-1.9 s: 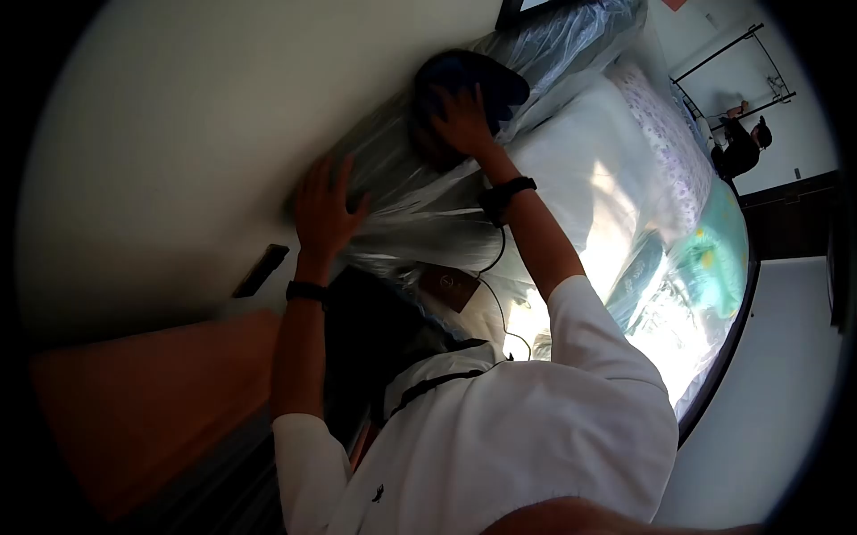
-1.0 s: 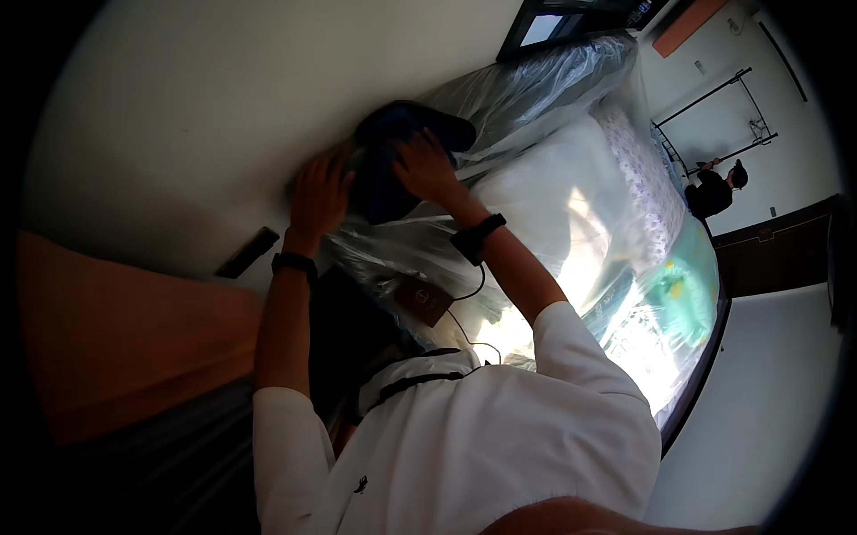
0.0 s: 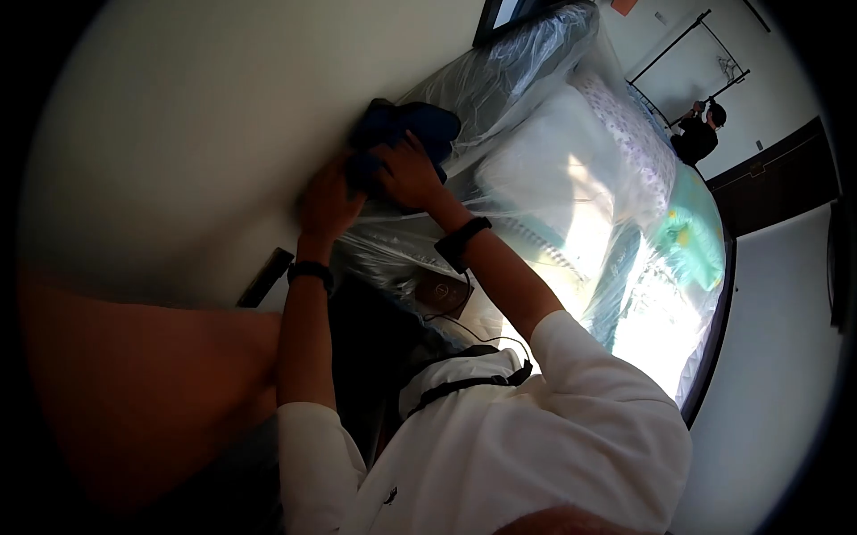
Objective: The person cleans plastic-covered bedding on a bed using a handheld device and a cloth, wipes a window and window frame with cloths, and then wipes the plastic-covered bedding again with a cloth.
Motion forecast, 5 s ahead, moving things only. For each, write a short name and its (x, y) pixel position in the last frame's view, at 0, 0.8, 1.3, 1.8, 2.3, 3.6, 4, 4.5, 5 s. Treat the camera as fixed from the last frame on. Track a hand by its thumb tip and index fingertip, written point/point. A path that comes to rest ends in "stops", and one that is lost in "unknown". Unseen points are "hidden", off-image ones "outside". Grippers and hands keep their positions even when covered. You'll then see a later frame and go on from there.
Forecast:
blue cleaning cloth: (402, 144) (437, 116) (439, 139) (491, 152) (466, 159) (443, 188) (559, 300) (615, 315) (612, 325)
left hand: (363, 183)/(350, 155) (365, 190)/(360, 159) (370, 195)/(352, 167) (442, 160)/(411, 135) (406, 178)/(398, 141) (394, 161)/(386, 125) (407, 167)/(396, 126) (594, 360)/(592, 334) (624, 346)/(619, 310)
right hand: (381, 161)/(380, 142) (387, 114)/(398, 103) (453, 114)/(459, 94) (480, 154)/(479, 108) (441, 139)/(448, 95) (431, 171)/(425, 151) (577, 306)/(586, 280) (623, 313)/(633, 293) (603, 324)/(615, 303)

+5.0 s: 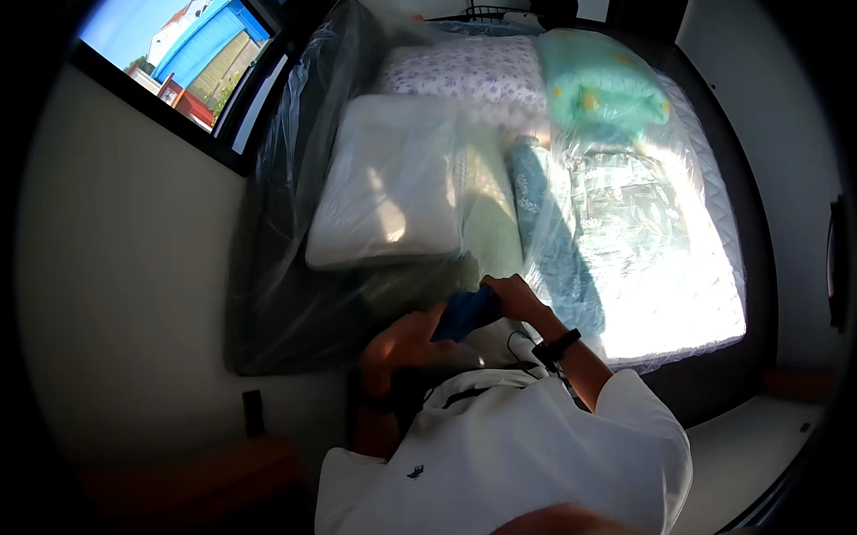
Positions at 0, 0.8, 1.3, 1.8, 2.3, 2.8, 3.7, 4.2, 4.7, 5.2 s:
blue cleaning cloth: (466, 313) (428, 259) (381, 243) (336, 228) (363, 223) (452, 207) (380, 216) (346, 214) (342, 244) (418, 214)
left hand: (453, 343)/(438, 305) (402, 262)/(393, 227) (378, 246)/(376, 231) (331, 227)/(321, 214) (343, 233)/(335, 220) (346, 227)/(316, 216) (386, 233)/(382, 205) (325, 227)/(321, 215) (348, 247)/(342, 236) (358, 239)/(329, 225)
right hand: (484, 306)/(481, 278) (428, 283)/(411, 261) (398, 254)/(385, 241) (341, 237)/(329, 204) (374, 227)/(365, 220) (441, 191)/(439, 177) (404, 245)/(405, 244) (409, 250)/(412, 249) (352, 264)/(341, 226) (428, 228)/(414, 199)

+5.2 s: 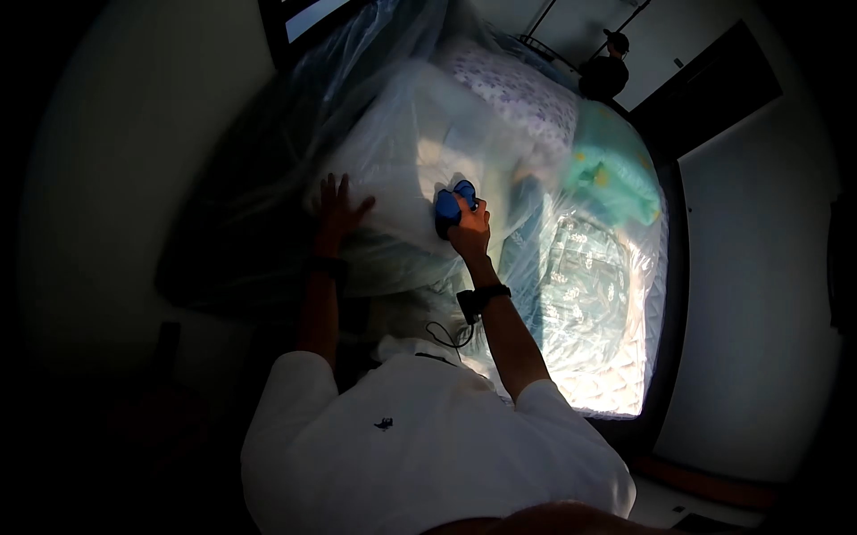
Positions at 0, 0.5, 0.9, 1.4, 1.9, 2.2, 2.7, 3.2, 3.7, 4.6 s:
blue cleaning cloth: (454, 209) (400, 207) (450, 210) (428, 220) (398, 225) (468, 231) (387, 217) (440, 189) (440, 190) (379, 167)
left hand: (375, 204)/(344, 173) (356, 200)/(326, 173) (346, 198)/(323, 175) (316, 203)/(323, 189) (314, 199)/(322, 193) (306, 194)/(305, 191) (349, 218)/(350, 187) (342, 225)/(343, 192) (343, 230)/(339, 192) (384, 193)/(371, 163)
right hand: (457, 227)/(456, 192) (403, 230)/(404, 201) (432, 218)/(443, 197) (428, 235)/(446, 209) (396, 245)/(409, 212) (459, 230)/(483, 217) (393, 237)/(399, 204) (436, 205)/(445, 178) (436, 208)/(443, 179) (419, 232)/(429, 218)

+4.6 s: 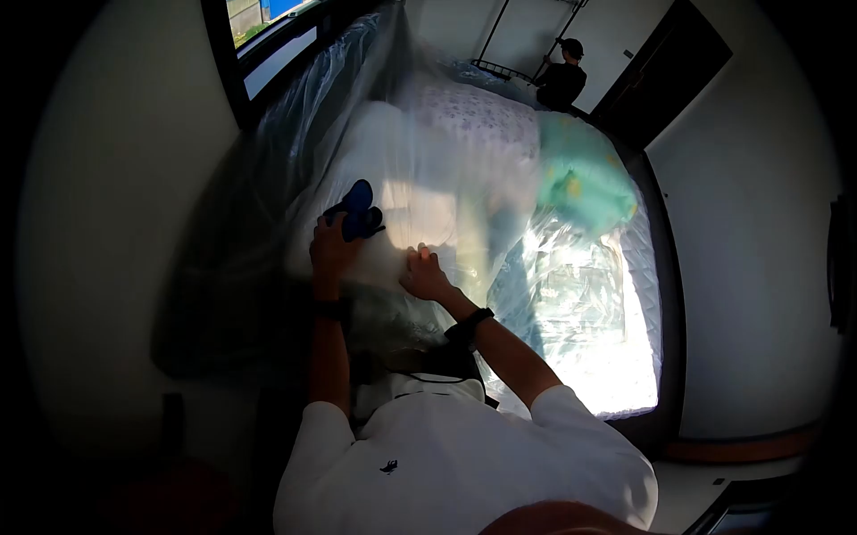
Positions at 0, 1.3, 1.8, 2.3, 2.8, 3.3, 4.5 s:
blue cleaning cloth: (355, 213) (303, 228) (368, 202) (373, 216) (373, 188) (442, 160) (422, 214)
left hand: (363, 237)/(346, 210) (302, 247)/(284, 244) (384, 230)/(360, 212) (375, 222)/(364, 224) (342, 234)/(320, 224) (343, 235)/(318, 223) (337, 244)/(319, 227)
right hand: (403, 270)/(410, 255) (392, 273)/(400, 256) (410, 275)/(413, 245) (395, 208)/(384, 192) (369, 206)/(360, 187) (436, 169)/(436, 153) (430, 234)/(416, 218)

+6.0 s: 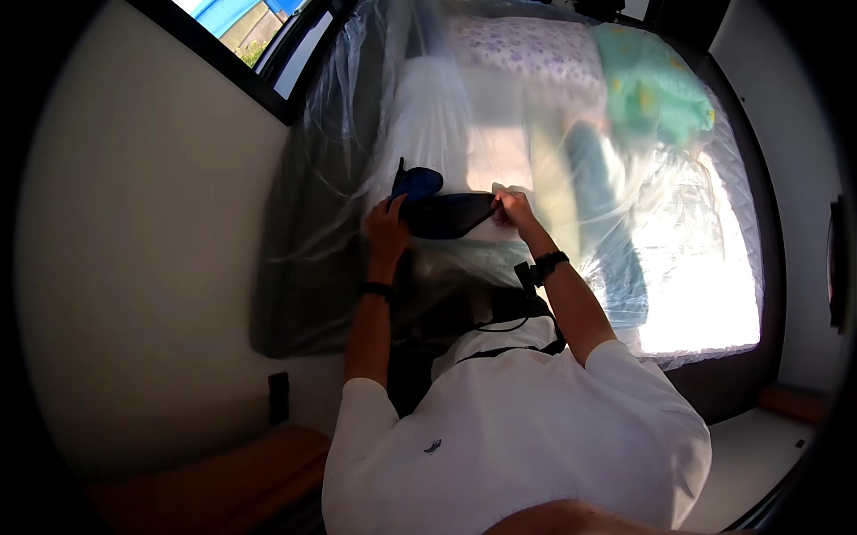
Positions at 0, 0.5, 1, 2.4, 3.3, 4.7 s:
blue cleaning cloth: (435, 207) (453, 239) (430, 237) (454, 247) (485, 254) (505, 200)
white pillow: (455, 150) (455, 150) (439, 153) (451, 187) (469, 197) (450, 171)
left hand: (398, 217)/(399, 192) (441, 254)/(417, 246) (404, 240)/(409, 230) (419, 233)/(412, 240) (476, 238)/(458, 236) (448, 218)/(415, 193)
right hand: (492, 189)/(492, 203) (477, 213)/(487, 216) (474, 241)/(487, 222) (485, 252)/(487, 236) (497, 242)/(492, 231) (500, 202)/(489, 183)

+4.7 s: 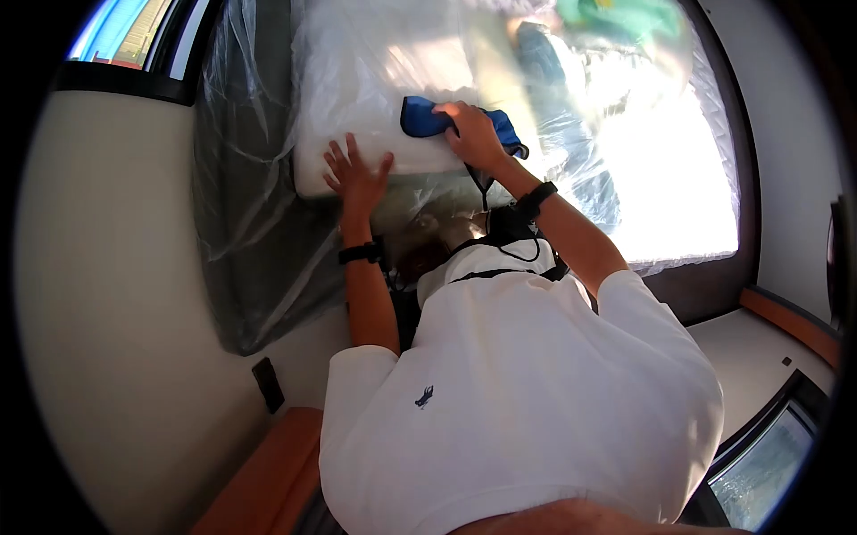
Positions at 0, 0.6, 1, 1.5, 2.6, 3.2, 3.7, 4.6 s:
blue cleaning cloth: (455, 124) (506, 127) (431, 151) (526, 142) (373, 103) (404, 36) (403, 2) (420, 102)
left hand: (391, 155)/(347, 133) (386, 154)/(341, 136) (382, 152)/(340, 139) (378, 151)/(334, 139) (319, 148)/(314, 118) (340, 122)/(317, 114) (338, 124)/(317, 116) (318, 129)/(296, 122)
right hand: (450, 128)/(434, 107) (503, 109)/(504, 100) (455, 166)/(430, 157) (529, 137)/(509, 127) (413, 131)/(378, 127) (434, 48)/(412, 42) (422, 22)/(405, 9) (428, 80)/(400, 39)

